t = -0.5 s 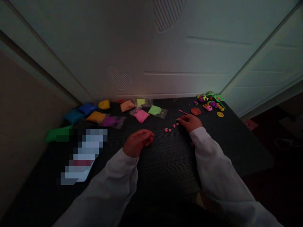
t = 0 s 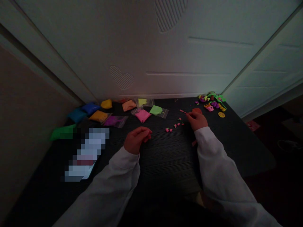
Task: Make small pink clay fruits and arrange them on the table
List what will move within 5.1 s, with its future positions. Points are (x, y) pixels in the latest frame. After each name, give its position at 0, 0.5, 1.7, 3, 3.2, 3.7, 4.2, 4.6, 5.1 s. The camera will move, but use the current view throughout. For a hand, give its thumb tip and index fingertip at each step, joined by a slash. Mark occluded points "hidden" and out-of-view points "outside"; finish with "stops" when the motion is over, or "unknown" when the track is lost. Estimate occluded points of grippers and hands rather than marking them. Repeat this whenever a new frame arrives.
clear bag of pink clay: (143, 115) (143, 115) (140, 113) (147, 125) (151, 118) (151, 120) (150, 121) (149, 121) (148, 120)
left hand: (150, 131)/(151, 133) (148, 126)/(146, 117) (147, 122)/(147, 119) (144, 127)/(144, 117) (145, 123)/(141, 117) (153, 126)/(154, 126) (153, 126)/(155, 126) (152, 127)/(154, 129) (150, 128)/(153, 131)
right hand: (186, 115)/(185, 115) (193, 109)/(191, 109) (188, 113)/(186, 113) (156, 126)/(157, 128) (158, 125)/(157, 125) (155, 128)/(154, 128) stops

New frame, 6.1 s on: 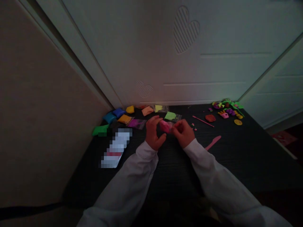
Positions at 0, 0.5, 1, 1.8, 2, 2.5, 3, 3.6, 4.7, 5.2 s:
clear bag of pink clay: (165, 126) (168, 130) (168, 133) stops
small pinch of pink clay: hidden hidden hidden hidden hidden hidden (179, 123) (175, 128) (177, 125) hidden
left hand: (166, 134)/(163, 121) (169, 135)/(169, 124) (169, 137)/(171, 127) (170, 138)/(171, 126) (170, 138)/(170, 126) (170, 139)/(171, 127) (168, 137)/(167, 123) (169, 137)/(168, 123) (171, 140)/(169, 127) (170, 140)/(170, 128)
right hand: (173, 129)/(176, 127) (174, 129)/(172, 127) (174, 133)/(171, 131) (172, 133)/(169, 131) (172, 133)/(170, 131) (173, 135)/(171, 134) (181, 121)/(178, 120) (175, 131)/(173, 128) (177, 126)/(176, 126) (173, 136)/(171, 133)

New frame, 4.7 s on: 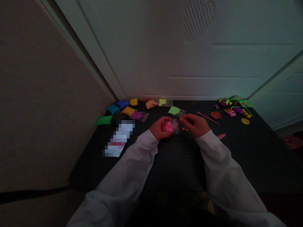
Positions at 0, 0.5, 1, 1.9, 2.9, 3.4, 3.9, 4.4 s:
clear bag of pink clay: (169, 126) (169, 127) (169, 127) (165, 123) (162, 119) (162, 119) (163, 120) (168, 123)
left hand: (173, 134)/(172, 121) (172, 134)/(173, 122) (172, 134)/(175, 120) (166, 129)/(168, 116) (165, 125)/(163, 112) (165, 126)/(164, 113) (166, 126)/(165, 112) (171, 131)/(170, 117)
right hand: (181, 121)/(179, 120) (175, 130)/(174, 128) (173, 128)/(172, 129) (184, 115)/(182, 116) (180, 124)/(177, 119) (182, 120)/(182, 123) (184, 115)/(187, 122) (177, 123)/(176, 121)

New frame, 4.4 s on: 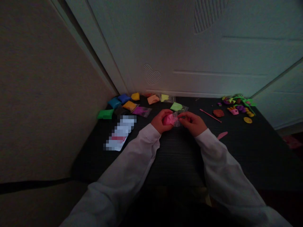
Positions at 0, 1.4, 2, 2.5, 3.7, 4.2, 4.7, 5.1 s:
clear bag of pink clay: (170, 119) (172, 124) (169, 117) (169, 117) (170, 122) (171, 121) (172, 122) (173, 126)
small pinch of pink clay: (179, 116) hidden (187, 116) (186, 112) hidden hidden hidden hidden
left hand: (173, 127)/(172, 113) (175, 130)/(178, 118) (172, 123)/(170, 112) (172, 123)/(169, 112) (176, 127)/(173, 113) (177, 128)/(172, 113) (178, 127)/(176, 116) (176, 134)/(178, 127)
right hand: (180, 120)/(178, 118) (177, 123)/(176, 123) (189, 114)/(188, 115) (188, 113)/(187, 109) (175, 121)/(175, 121) (177, 120)/(178, 123) (180, 118)/(179, 121) (180, 123)/(178, 124)

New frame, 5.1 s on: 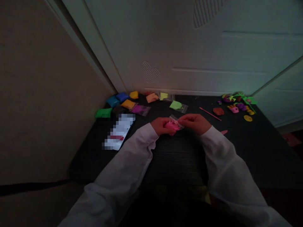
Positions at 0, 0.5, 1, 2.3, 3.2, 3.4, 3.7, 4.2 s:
left hand: (176, 133)/(177, 126) (172, 136)/(174, 129) (171, 138)/(175, 126) (172, 138)/(174, 129) (172, 137)/(174, 128) (171, 136)/(174, 128) (173, 136)/(175, 127) (173, 130)/(172, 127)
right hand: (179, 122)/(178, 122) (179, 123)/(180, 125) (176, 126)/(174, 128) (174, 127)/(175, 128) (175, 126)/(176, 128) (175, 124)/(175, 127) (175, 124)/(180, 126) (177, 121)/(178, 124)

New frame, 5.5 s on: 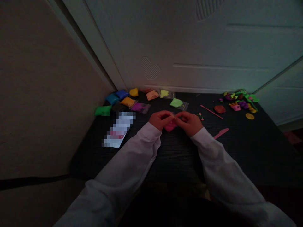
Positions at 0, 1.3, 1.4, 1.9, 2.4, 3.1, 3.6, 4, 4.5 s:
clear bag of pink clay: (171, 124) (159, 108) stops
small pinch of pink clay: hidden (188, 105) (190, 107) (191, 107) (186, 109) (197, 109) (194, 108) (195, 101) (192, 106)
left hand: (174, 117)/(174, 116) (165, 115)/(166, 113) (164, 114)/(166, 112) (165, 114)/(167, 112) stops
right hand: (175, 119)/(175, 119) (193, 103)/(188, 105) (193, 103)/(189, 108) (189, 105)/(190, 111) (190, 106)/(185, 107) (202, 98)/(197, 112) (199, 100)/(194, 112) (197, 102)/(196, 100) (191, 107)/(193, 105)

